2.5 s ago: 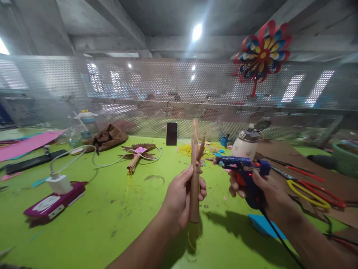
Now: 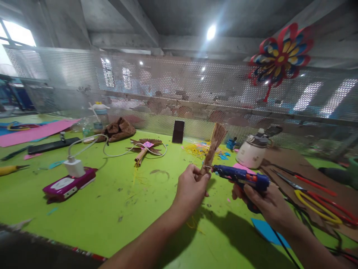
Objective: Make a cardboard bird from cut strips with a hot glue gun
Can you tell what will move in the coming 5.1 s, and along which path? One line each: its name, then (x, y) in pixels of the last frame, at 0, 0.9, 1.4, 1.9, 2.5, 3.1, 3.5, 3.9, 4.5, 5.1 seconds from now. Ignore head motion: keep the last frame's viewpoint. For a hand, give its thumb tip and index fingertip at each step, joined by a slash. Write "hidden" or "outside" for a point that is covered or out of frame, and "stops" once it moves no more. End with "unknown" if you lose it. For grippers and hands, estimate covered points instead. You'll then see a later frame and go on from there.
brown cardboard bird with fan tail and wings: (208, 161) (207, 160) (208, 161) (208, 161) (205, 158) (199, 158) (209, 162) (214, 165) (217, 167) (215, 171)
blue hot glue gun: (245, 179) (245, 180) (246, 180) (245, 180) (249, 174) (220, 188) (218, 193) stops
left hand: (210, 174)/(203, 177) (209, 174)/(202, 177) (208, 174)/(201, 177) (208, 174)/(201, 177) (207, 171)/(199, 174) (204, 167)/(198, 170) (209, 174)/(202, 176) (207, 178)/(204, 178) (212, 181)/(207, 182) (212, 182)/(209, 183)
right hand: (244, 187)/(241, 200) (244, 188)/(241, 200) (243, 189)/(241, 200) (243, 189)/(240, 199) (243, 182)/(244, 191) (225, 196)/(223, 188) (230, 169)/(227, 169) (219, 164)/(224, 161) (221, 172)/(223, 171) (220, 181)/(220, 179)

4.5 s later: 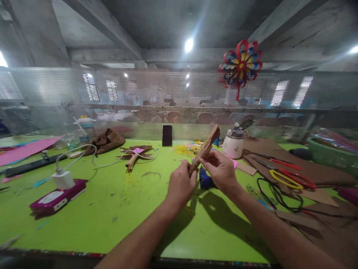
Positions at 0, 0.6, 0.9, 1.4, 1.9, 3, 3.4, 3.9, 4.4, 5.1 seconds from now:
right hand: (201, 160)/(203, 160) (200, 168)/(199, 166) (201, 167)/(202, 163) (203, 165)/(205, 166) (200, 172)/(195, 168) (202, 172)/(194, 164) stops

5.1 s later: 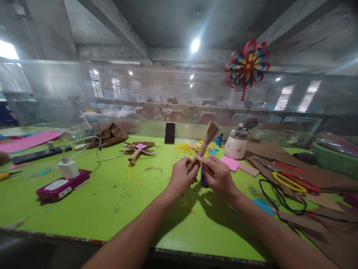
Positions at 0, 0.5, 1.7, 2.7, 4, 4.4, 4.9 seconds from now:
brown cardboard bird with fan tail and wings: (200, 154) (198, 156) (196, 155) (190, 155) (189, 146) stops
blue hot glue gun: (204, 180) (204, 180) (204, 180) (207, 178) (223, 151) (221, 151) (218, 153)
left hand: (202, 163)/(195, 169) (201, 163)/(200, 169) (198, 158)/(200, 162) (190, 153)/(195, 156) (191, 155)/(190, 158) (189, 156)/(188, 158) (188, 156)/(187, 157)
right hand: (204, 166)/(196, 159) (207, 165)/(201, 153) (207, 159)/(202, 159) (220, 186)/(217, 183) (223, 156)/(215, 162) (221, 158)/(215, 165) (218, 161)/(215, 169)

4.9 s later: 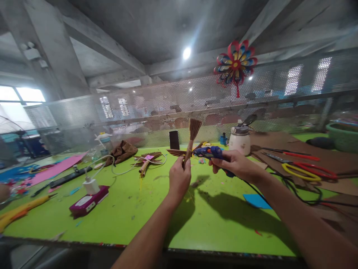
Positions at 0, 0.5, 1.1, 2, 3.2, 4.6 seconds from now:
right hand: (213, 162)/(213, 169) (213, 163)/(213, 171) (215, 160)/(213, 166) (218, 156)/(211, 163) (221, 152)/(217, 162) (220, 153)/(218, 163)

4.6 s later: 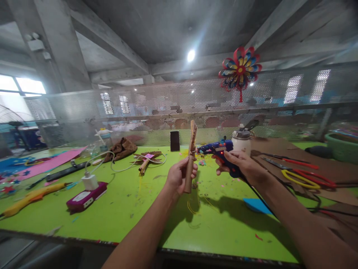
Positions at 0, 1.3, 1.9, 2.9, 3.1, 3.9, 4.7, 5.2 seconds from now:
brown cardboard bird with fan tail and wings: (191, 158) (189, 157) (204, 165) (198, 162) stops
blue hot glue gun: (221, 151) (212, 173) stops
left hand: (189, 159)/(194, 160) (188, 159)/(193, 160) (202, 166)/(205, 170) (198, 164)/(201, 167) stops
right hand: (225, 154)/(221, 165) (218, 177)/(216, 174) (214, 158)/(211, 152) (205, 168)/(201, 161) (205, 169)/(200, 160) (205, 172)/(198, 159) (205, 173)/(198, 159) (207, 174)/(199, 158)

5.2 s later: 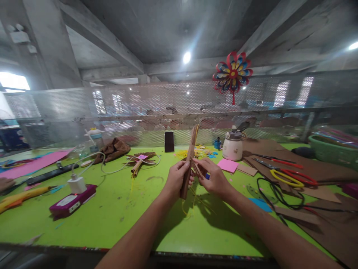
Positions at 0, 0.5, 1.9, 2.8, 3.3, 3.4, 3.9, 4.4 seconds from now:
brown cardboard bird with fan tail and wings: (189, 162) (184, 154) (183, 157) (178, 161) (179, 160) (178, 160) (173, 156) (174, 160)
blue hot glue gun: (205, 178) (205, 178) (205, 178) (205, 178) (205, 175) (204, 176) (204, 175) (221, 151)
left hand: (191, 163)/(192, 166) (188, 160)/(188, 162) (187, 161)/(189, 165) (182, 162)/(182, 165) (180, 160)/(184, 164) (180, 160)/(183, 164) (175, 157)/(178, 159) (176, 162)/(180, 165)
right hand: (200, 175)/(192, 160) (205, 167)/(201, 165) (188, 194)/(193, 199) (197, 181)/(198, 187) (214, 181)/(214, 179) (214, 183)/(213, 179) (215, 182)/(211, 178) (221, 158)/(216, 159)

